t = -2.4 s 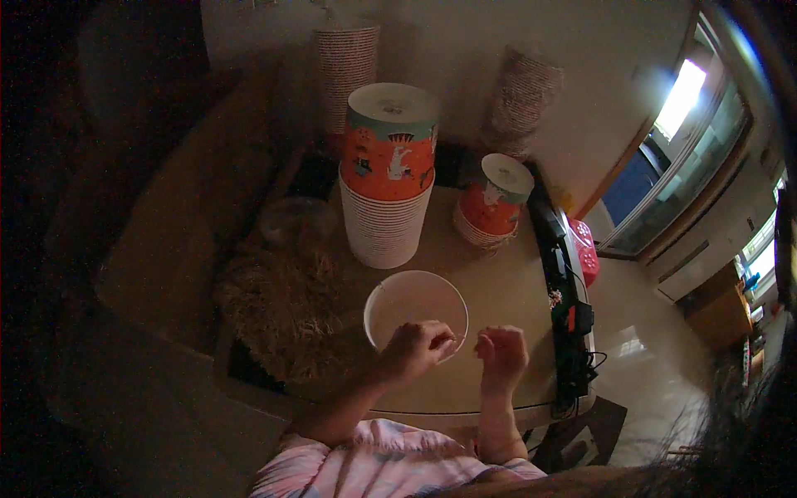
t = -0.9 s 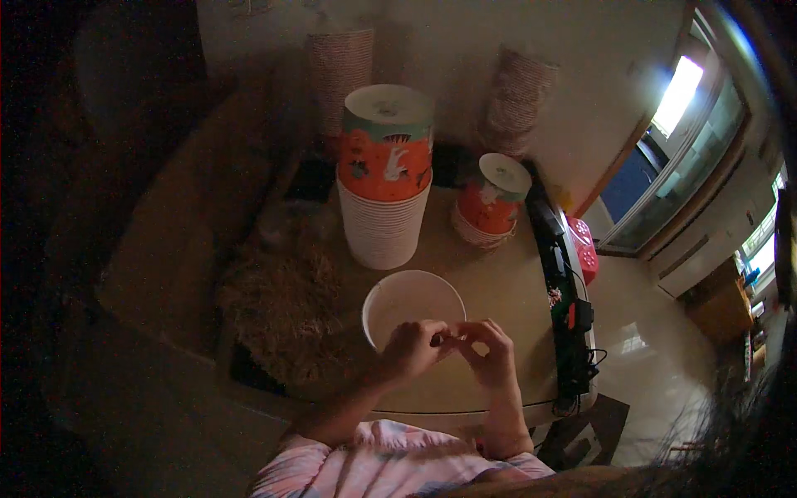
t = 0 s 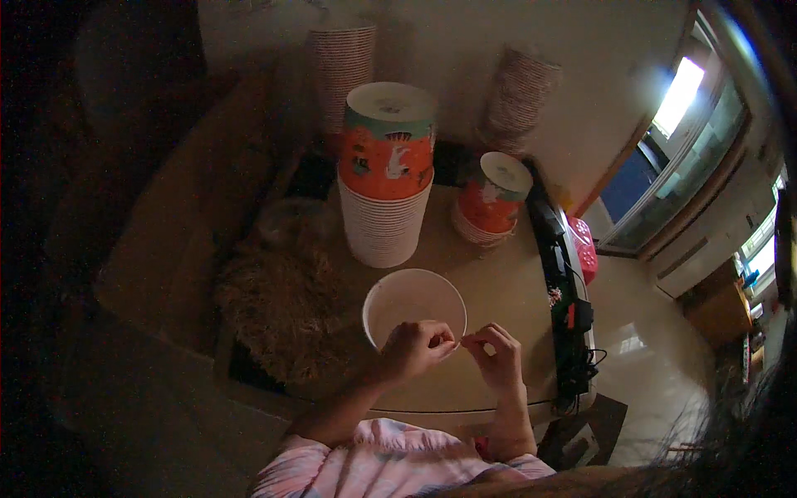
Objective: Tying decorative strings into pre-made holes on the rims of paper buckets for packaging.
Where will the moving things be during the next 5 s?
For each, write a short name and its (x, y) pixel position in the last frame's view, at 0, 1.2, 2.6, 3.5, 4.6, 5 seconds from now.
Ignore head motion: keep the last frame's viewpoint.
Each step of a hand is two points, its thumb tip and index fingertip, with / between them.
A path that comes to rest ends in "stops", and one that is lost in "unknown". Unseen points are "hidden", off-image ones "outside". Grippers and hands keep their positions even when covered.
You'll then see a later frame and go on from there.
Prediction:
short twine string: (460, 342) (444, 332) (447, 346) (445, 349) (430, 335) (428, 342)
left hand: (452, 347)/(446, 342) (453, 316)/(446, 318) (447, 336)/(444, 342) (440, 353)/(439, 348) (424, 339)/(423, 334) (431, 344)/(433, 334)
right hand: (468, 343)/(469, 340) (446, 338)/(453, 339) (444, 351)/(450, 349) (449, 356)/(445, 351) (440, 343)/(443, 334) (439, 346)/(441, 338)

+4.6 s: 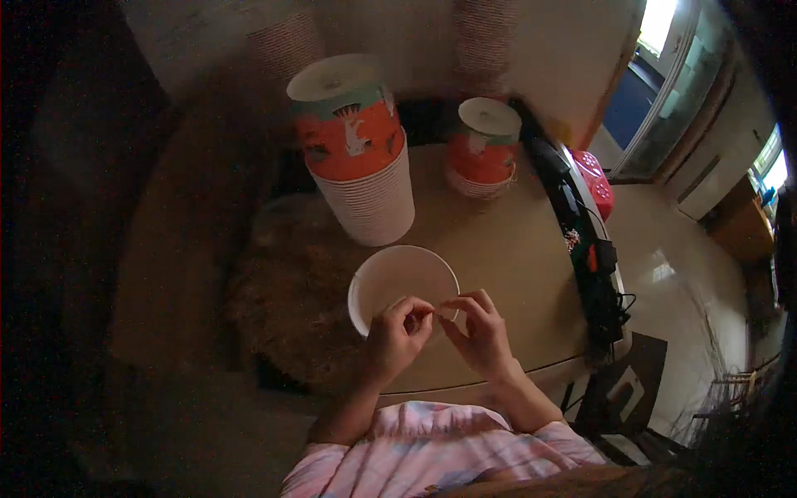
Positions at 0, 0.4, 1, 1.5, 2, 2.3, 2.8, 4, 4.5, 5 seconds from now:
orange and teal paper bucket: (402, 294) (404, 295) (404, 298) (403, 301) (401, 307) (401, 308) (403, 311) (419, 320) (430, 323) (458, 327)
short twine string: (436, 311) (435, 320) (435, 317) (431, 318) (433, 319) (434, 320) (437, 317) (455, 310) hidden hidden
left hand: (430, 317)/(428, 312) (438, 322)/(439, 311) (424, 323)/(422, 313) (424, 322)/(425, 306) (428, 326)/(429, 307) (431, 319)/(429, 312) (429, 313)/(426, 309) (436, 315)/(438, 312) (390, 277)/(388, 272) (421, 305)/(422, 295)
right hand: (449, 319)/(449, 308) (448, 322)/(449, 312) (450, 319)/(452, 314) (443, 319)/(445, 313) (437, 325)/(441, 320) (440, 325)/(442, 324) (443, 326)/(446, 325) (460, 309)/(457, 293) (454, 270)/(447, 274) (483, 262)/(473, 256)

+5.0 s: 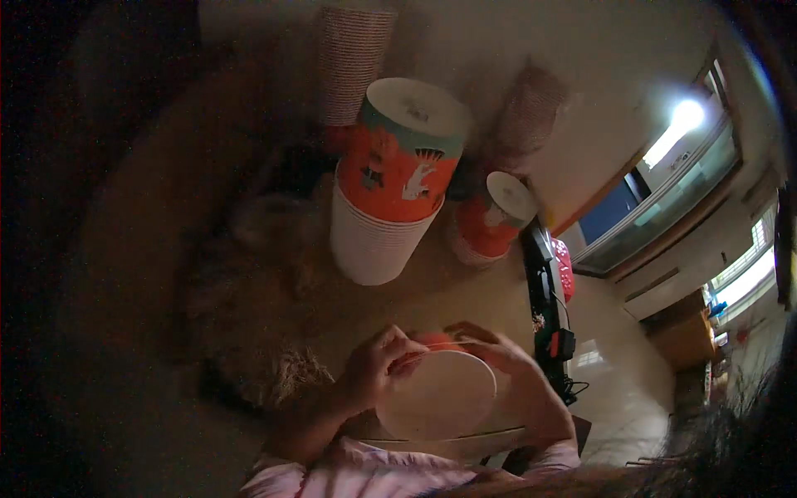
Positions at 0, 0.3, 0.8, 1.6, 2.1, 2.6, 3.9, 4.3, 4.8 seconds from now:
orange and teal paper bucket: (436, 386) (542, 195) (490, 208) (487, 200) stops
orange and teal paper bucket: (402, 152) (402, 152) (402, 152) (394, 148) (397, 148) (399, 148) (410, 288) (410, 292) (424, 293)
left hand: (408, 360)/(412, 351) (401, 352)/(399, 333) (397, 350)/(397, 332) (320, 203)/(326, 207) (319, 200)/(329, 194) (321, 197)/(325, 198) (331, 318)/(330, 314) (332, 313)/(327, 308) (343, 326)/(341, 321)
right hand: (466, 329)/(454, 320) (582, 211)/(587, 194) (504, 237)/(513, 207) (454, 203)/(444, 194) (454, 208)/(448, 199) (459, 194)/(449, 196) (444, 311)/(445, 306) (430, 329)/(427, 322) (382, 367)/(377, 363)

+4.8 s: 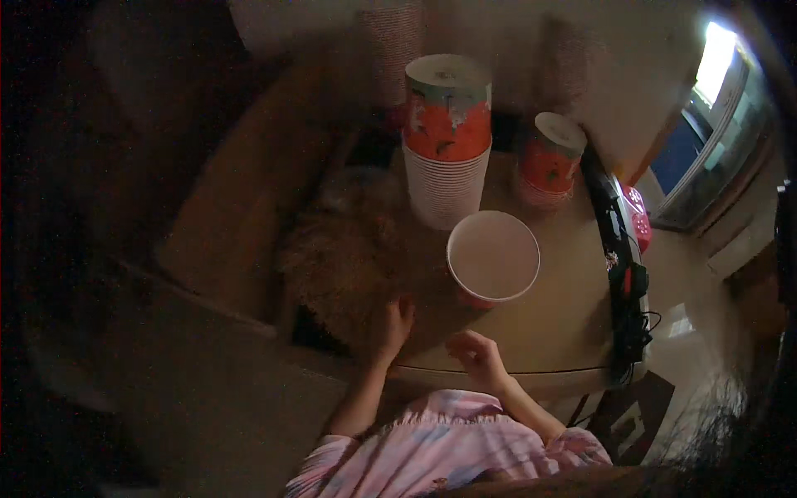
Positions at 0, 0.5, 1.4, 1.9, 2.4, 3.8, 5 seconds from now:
short twine string: hidden (434, 348) (437, 373) (381, 370) (402, 357) (468, 317) (472, 348)
left hand: (413, 310)/(412, 305) (431, 352)/(430, 345) (433, 369)/(434, 366) (383, 357)/(382, 348) (398, 359)/(397, 349) (497, 274)/(498, 270) (483, 264)/(488, 256)
right hand: (457, 352)/(451, 348) (443, 337)/(439, 339) (456, 333)/(448, 324) (560, 312)/(560, 301) (531, 313)/(527, 317) (523, 293)/(525, 278) (516, 298)/(514, 296)

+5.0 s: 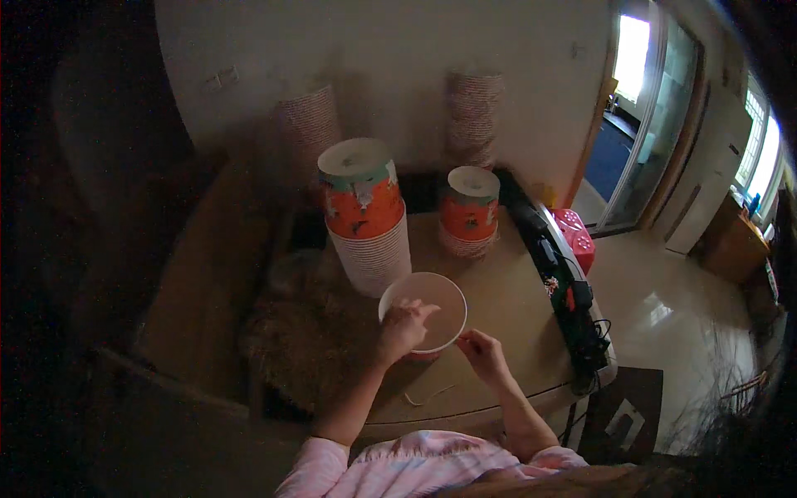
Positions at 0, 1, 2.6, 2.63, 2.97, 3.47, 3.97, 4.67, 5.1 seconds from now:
orange and teal paper bucket: (422, 315) (433, 328) (452, 312) (453, 312) (455, 311) (449, 308) (433, 301) (429, 303) (426, 303)
short twine string: (430, 393) (445, 379) (439, 388) (439, 387) (436, 390) (437, 384) (426, 379) (427, 369) (426, 362)
left hand: (424, 322)/(427, 314) (444, 334)/(441, 332) (456, 354)/(454, 355) (455, 353)/(453, 354) (450, 351)/(449, 352) (456, 343)/(450, 343) (459, 318)/(457, 321) (453, 323)/(449, 327) (458, 325)/(462, 314)
right hand: (460, 345)/(459, 343) (472, 346)/(468, 346) (454, 372)/(453, 367) (455, 371)/(453, 366) (450, 376)/(444, 356) (468, 346)/(467, 336) (464, 351)/(460, 333) (459, 331)/(460, 320) (463, 327)/(465, 324)

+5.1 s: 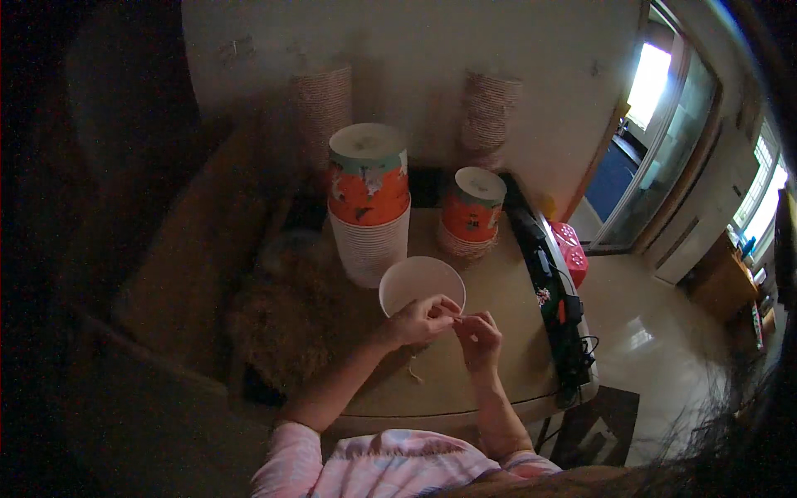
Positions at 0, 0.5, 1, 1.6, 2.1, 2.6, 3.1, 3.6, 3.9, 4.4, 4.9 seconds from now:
orange and teal paper bucket: (422, 295) (422, 295) (422, 295) (422, 295) (422, 295) (422, 295) (422, 295) (422, 295) (410, 298) (415, 315) (421, 314)
short twine string: (413, 355) (411, 359) (411, 358) (410, 359) (408, 360) (412, 359) (413, 358) (412, 358) (407, 351) (450, 315) (458, 321)
left hand: (449, 322)/(454, 312) (453, 323)/(451, 325) (451, 323)/(451, 324) (456, 329)/(454, 322) (465, 327)/(463, 324) (464, 326)/(460, 323) (464, 325)/(462, 323) (458, 311)/(457, 310) (461, 312)/(470, 304) (436, 317)/(442, 309) (453, 316)/(452, 318)
right hand: (454, 325)/(457, 322) (479, 320)/(484, 304) (474, 327)/(473, 323) (477, 324)/(477, 323) (478, 316)/(482, 323) (479, 329)/(473, 318) (476, 326)/(476, 320) (471, 325)/(472, 325) (443, 332)/(444, 323) (461, 321)/(461, 316) (461, 331)/(459, 324)

